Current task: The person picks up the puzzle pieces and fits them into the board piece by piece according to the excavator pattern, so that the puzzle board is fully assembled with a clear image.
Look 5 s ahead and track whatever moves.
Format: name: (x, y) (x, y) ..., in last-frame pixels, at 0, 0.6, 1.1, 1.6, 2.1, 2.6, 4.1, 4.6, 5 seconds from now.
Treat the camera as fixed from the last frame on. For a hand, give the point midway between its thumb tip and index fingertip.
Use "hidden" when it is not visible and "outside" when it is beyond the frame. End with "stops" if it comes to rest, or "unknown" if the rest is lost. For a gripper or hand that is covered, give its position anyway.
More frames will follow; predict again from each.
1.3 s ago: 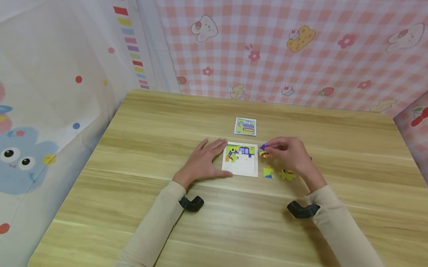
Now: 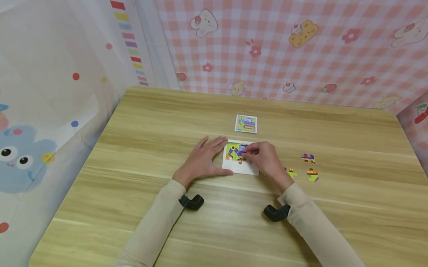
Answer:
blue and red edge puzzle piece: (308, 158) (308, 158) (308, 158) (308, 158) (308, 158) (308, 158) (309, 156) (292, 146) (261, 153)
right hand: (241, 153) (237, 155) (237, 156) (237, 156) (254, 136) (302, 142) (300, 155) (284, 144) (257, 150)

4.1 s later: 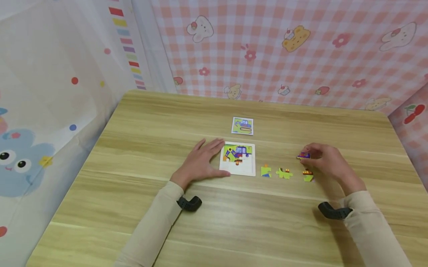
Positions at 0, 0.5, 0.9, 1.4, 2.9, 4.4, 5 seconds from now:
blue and red edge puzzle piece: (304, 156) (288, 147) (257, 154) (247, 157) stops
right hand: (296, 156) (280, 145) (253, 152) (244, 155) (243, 159) (245, 162) (258, 152)

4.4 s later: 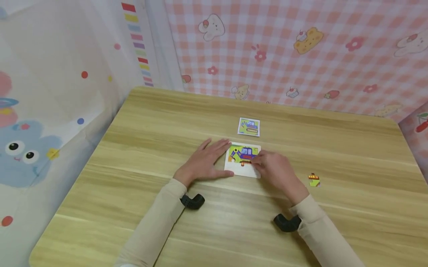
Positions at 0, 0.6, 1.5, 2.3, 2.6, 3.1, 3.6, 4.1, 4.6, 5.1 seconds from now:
green corner puzzle piece with blue patch: (271, 174) (271, 174) (271, 173) (271, 173) (270, 175) (256, 167) (235, 164) (232, 165) stops
right hand: (250, 163) (264, 154) (267, 171) (267, 172) (267, 171) (254, 163) (235, 159) (231, 160) (230, 161) (231, 163)

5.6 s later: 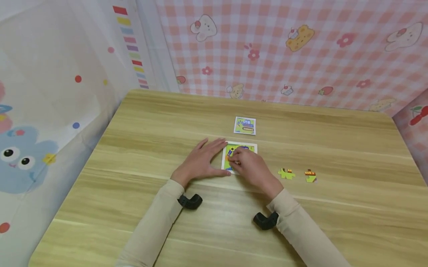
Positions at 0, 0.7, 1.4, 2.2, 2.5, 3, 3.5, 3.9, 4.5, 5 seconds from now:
green edge puzzle piece with side tabs: (286, 174) (286, 174) (286, 174) (287, 173) (280, 167) (244, 163) (239, 164) stops
right hand: (228, 161) (263, 151) (279, 172) (279, 173) (276, 165) (246, 161) (239, 163) (238, 163) stops

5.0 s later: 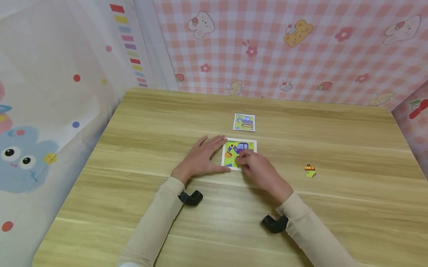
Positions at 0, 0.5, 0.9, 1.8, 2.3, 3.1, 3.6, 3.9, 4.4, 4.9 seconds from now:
green corner puzzle piece with orange track: (310, 171) (310, 171) (310, 171) (310, 171) (310, 171) (312, 170) (294, 148) (263, 158) (250, 161) (249, 162)
right hand: (236, 162) (240, 165) (240, 164) (303, 166) (303, 168) (304, 168) (290, 144) (262, 152) (248, 156) (246, 158)

